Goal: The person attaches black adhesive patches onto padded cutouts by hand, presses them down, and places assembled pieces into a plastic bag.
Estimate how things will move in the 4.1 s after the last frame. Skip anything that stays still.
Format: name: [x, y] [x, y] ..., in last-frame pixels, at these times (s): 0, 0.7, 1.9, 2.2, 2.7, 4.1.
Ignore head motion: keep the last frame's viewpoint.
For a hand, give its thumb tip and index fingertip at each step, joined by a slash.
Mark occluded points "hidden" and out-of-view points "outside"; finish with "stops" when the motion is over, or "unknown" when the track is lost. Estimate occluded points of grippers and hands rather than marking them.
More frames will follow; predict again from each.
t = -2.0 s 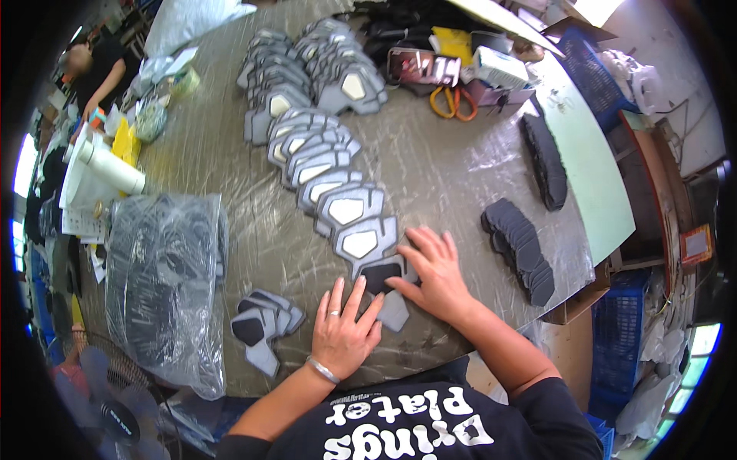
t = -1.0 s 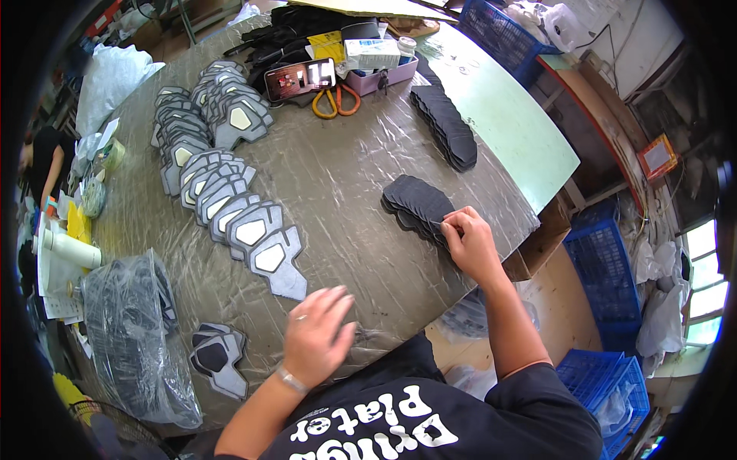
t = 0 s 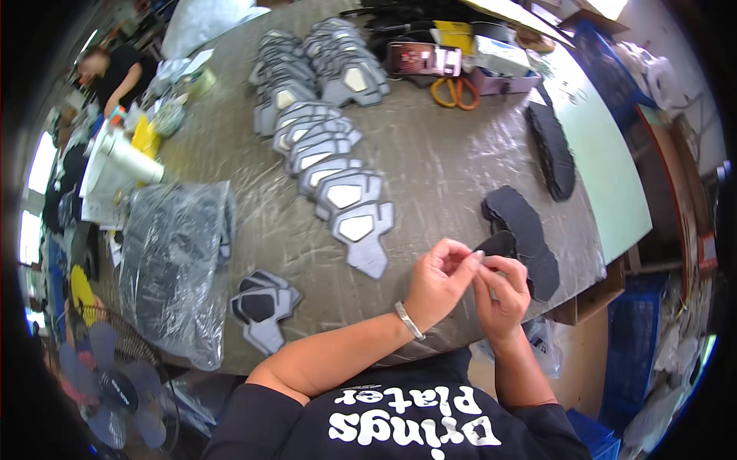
gray padded cutout: [364, 235] [365, 239] [388, 300] stops
black adhesive patch: [496, 245] [429, 249] [390, 290] [391, 291] [393, 289] [384, 287]
left hand: [477, 262]/[472, 254] [377, 257]/[359, 221] [376, 325]/[370, 298] [377, 324]/[371, 297] [372, 323]/[377, 294] [370, 330]/[372, 300]
right hand: [476, 274]/[480, 269] [447, 245]/[445, 253] [408, 280]/[417, 287] [409, 283]/[418, 289] [404, 283]/[417, 287] [394, 336]/[385, 304]

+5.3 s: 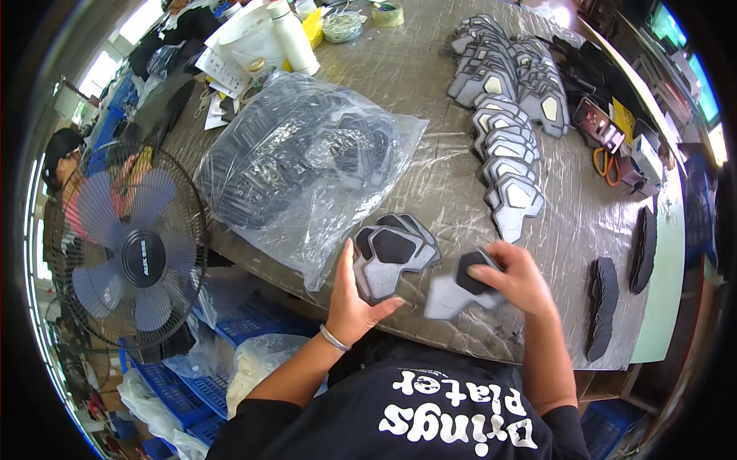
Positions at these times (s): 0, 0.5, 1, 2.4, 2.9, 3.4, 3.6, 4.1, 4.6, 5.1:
small stack of patched gray cutouts: [395, 247] [418, 253] [450, 278] [355, 167] [375, 166] hidden hidden hidden hidden hidden
gray padded cutout: [465, 287] [418, 251] hidden hidden hidden hidden hidden hidden hidden hidden
black adhesive patch: [476, 273] [422, 241] hidden hidden hidden hidden hidden hidden hidden hidden
gray padded cutout: [517, 204] [517, 204] [517, 204] [517, 204] [517, 204] [517, 204] [517, 204] [517, 204] [517, 204] [503, 216]
left hand: [402, 302]/[347, 243] [417, 287]/[390, 237] [433, 290]/[434, 244] [383, 302]/[386, 275] [395, 251]/[395, 247] [402, 262]/[403, 255] [410, 259]/[414, 246] [392, 257]/[397, 242] [386, 256]/[389, 239] [504, 156]/[489, 113]
right hand: [469, 275]/[474, 266] [407, 261]/[431, 230] [448, 303]/[478, 233] [337, 184]/[345, 157] [360, 186]/[371, 156] [364, 170]/[382, 138] [367, 174]/[363, 132] [366, 152]/[364, 118] [354, 162]/[370, 122] [491, 173]/[517, 138]

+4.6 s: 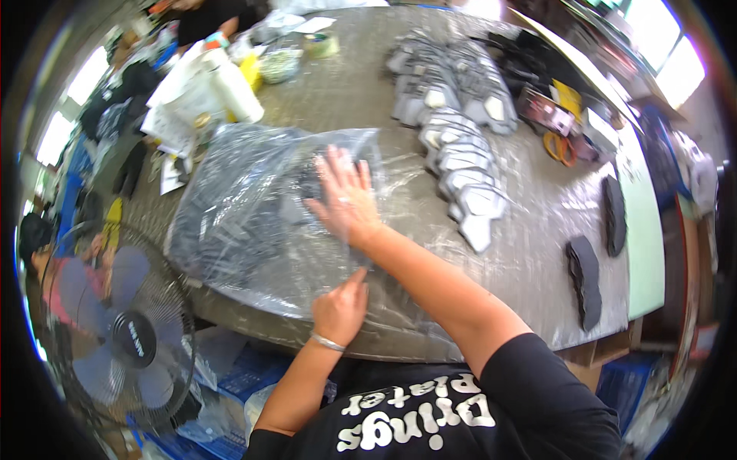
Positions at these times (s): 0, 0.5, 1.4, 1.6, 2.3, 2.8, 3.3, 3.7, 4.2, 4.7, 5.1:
overlapping row of gray padded cutouts: [461, 167] [454, 158] [461, 192] [467, 194] stops
gray padded cutout: [480, 210] [465, 224] [487, 278] [489, 281] [496, 289] [499, 284] [499, 284] [499, 284] [499, 284] [497, 296] [489, 318]
black adhesive patch: hidden hidden hidden hidden hidden hidden [625, 283] [555, 298] [499, 324] [525, 305] [522, 314]
gray padded cutout: hidden hidden hidden hidden [491, 255] [491, 255] [491, 255] [491, 255] [491, 255] [492, 269] [485, 292]
left hand: [364, 287]/[362, 271] [456, 166]/[434, 128] [453, 182]/[449, 151] [461, 177]/[459, 141] [503, 324]/[520, 291] [567, 278]/[587, 263] [573, 282]/[590, 266] [541, 319]/[540, 308] [482, 323]/[481, 313] [478, 302]/[477, 276] [467, 323]/[463, 304]
right hand: [313, 204]/[321, 161] [447, 185]/[466, 145] [435, 248]/[456, 202] unknown

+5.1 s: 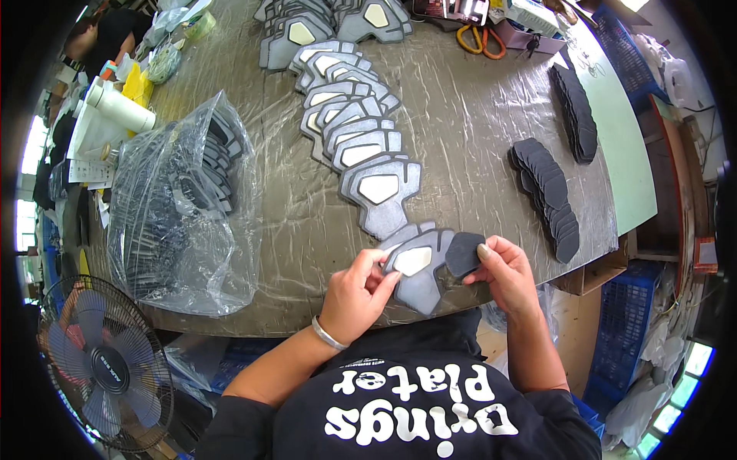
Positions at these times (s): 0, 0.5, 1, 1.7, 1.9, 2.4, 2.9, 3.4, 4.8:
gray padded cutout: [417, 268] [434, 277] [504, 275] [418, 279] stops
black adhesive patch: [464, 254] [474, 253] [535, 247] [444, 246] [462, 237] [416, 273] [417, 271] [416, 271] [410, 268]
gray padded cutout: [401, 237] [415, 250] [419, 253] [393, 219] stops
left hand: [395, 277]/[383, 255] [386, 265]/[367, 235] [400, 264]/[387, 232] [367, 230]/[363, 190] [379, 267]/[379, 241] [397, 304]/[396, 290] [397, 305]/[401, 285] [404, 307]/[408, 276] [392, 309]/[397, 281]
right hand: [481, 247]/[478, 258] [488, 242]/[483, 249] [532, 241]/[527, 247] [465, 236]/[461, 244] [477, 236]/[472, 243] [436, 267]/[443, 276] [434, 266]/[442, 276] [431, 267]/[443, 274] [428, 269]/[438, 234]

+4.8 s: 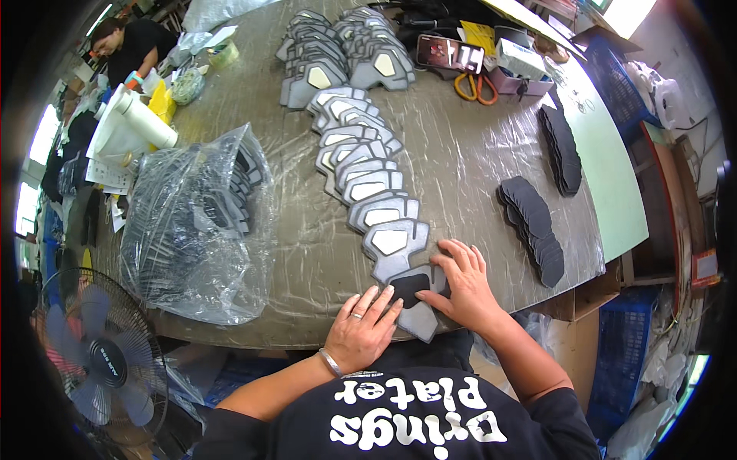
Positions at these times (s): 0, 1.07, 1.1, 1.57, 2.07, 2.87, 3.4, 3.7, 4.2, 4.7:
gray padded cutout: [416, 299] [297, 282] stops
black adhesive patch: [409, 289] [289, 274] stops
gray padded cutout: [394, 246] [394, 246] [394, 246] [394, 246] [394, 246] [401, 245] [393, 283] stops
black adhesive patch: hidden hidden hidden hidden [539, 242] [464, 270] [405, 281] [394, 277] stops
left hand: [391, 327]/[397, 301] [495, 258]/[510, 231] [500, 250]/[516, 226] [510, 225]/[533, 207] [510, 228]/[526, 210] [392, 261]/[377, 244] [380, 302]/[375, 285] [381, 312]/[377, 293] [384, 310]/[382, 289] [379, 306]/[388, 276]
right hand: [425, 292]/[435, 260] [530, 231]/[535, 220] [531, 230]/[536, 217] [544, 222]/[542, 207] [554, 260]/[559, 260] [477, 269]/[479, 270] [419, 273]/[437, 279] [405, 271]/[424, 275] [405, 269]/[425, 272] [404, 270]/[424, 265]

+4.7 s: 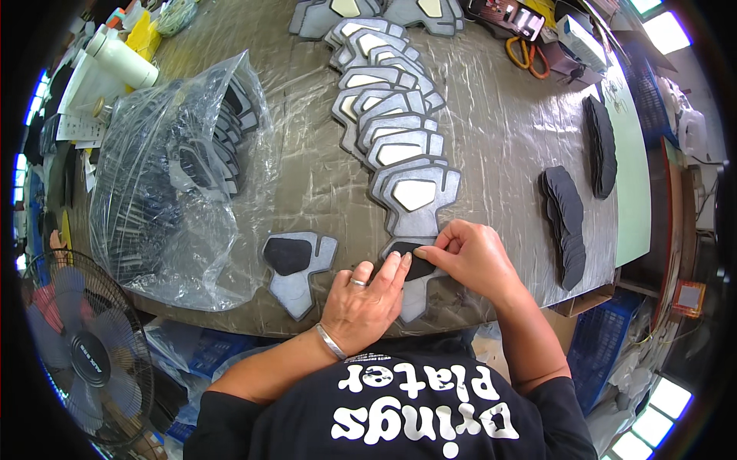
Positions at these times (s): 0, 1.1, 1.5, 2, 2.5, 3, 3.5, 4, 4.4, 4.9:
gray padded cutout: [411, 273] [413, 268] [401, 287] [288, 270] stops
black adhesive patch: [410, 260] [411, 255] [397, 276] [278, 254] stops
gray padded cutout: [418, 199] [418, 199] [418, 199] [413, 207] [427, 243] [429, 246] [429, 246] [429, 246] [429, 246] [416, 252]
black adhesive patch: hidden hidden hidden hidden hidden hidden hidden [587, 272] [448, 262] [420, 241]
left hand: [390, 291]/[406, 260] [388, 300]/[395, 266] [381, 289]/[369, 249] [283, 258]/[264, 223] [433, 275]/[448, 241] [537, 218]/[550, 205] [537, 203]/[560, 194] [532, 204]/[564, 191] [400, 250]/[411, 231] [393, 284]/[396, 259]
right hand: [423, 253]/[445, 249] [422, 298]/[421, 266] [420, 278]/[432, 258] [447, 198]/[458, 184] [552, 209]/[564, 199] [565, 215]/[568, 206] [570, 211]/[573, 210] [592, 281]/[595, 283] [480, 249]/[476, 258] [447, 228]/[447, 242]

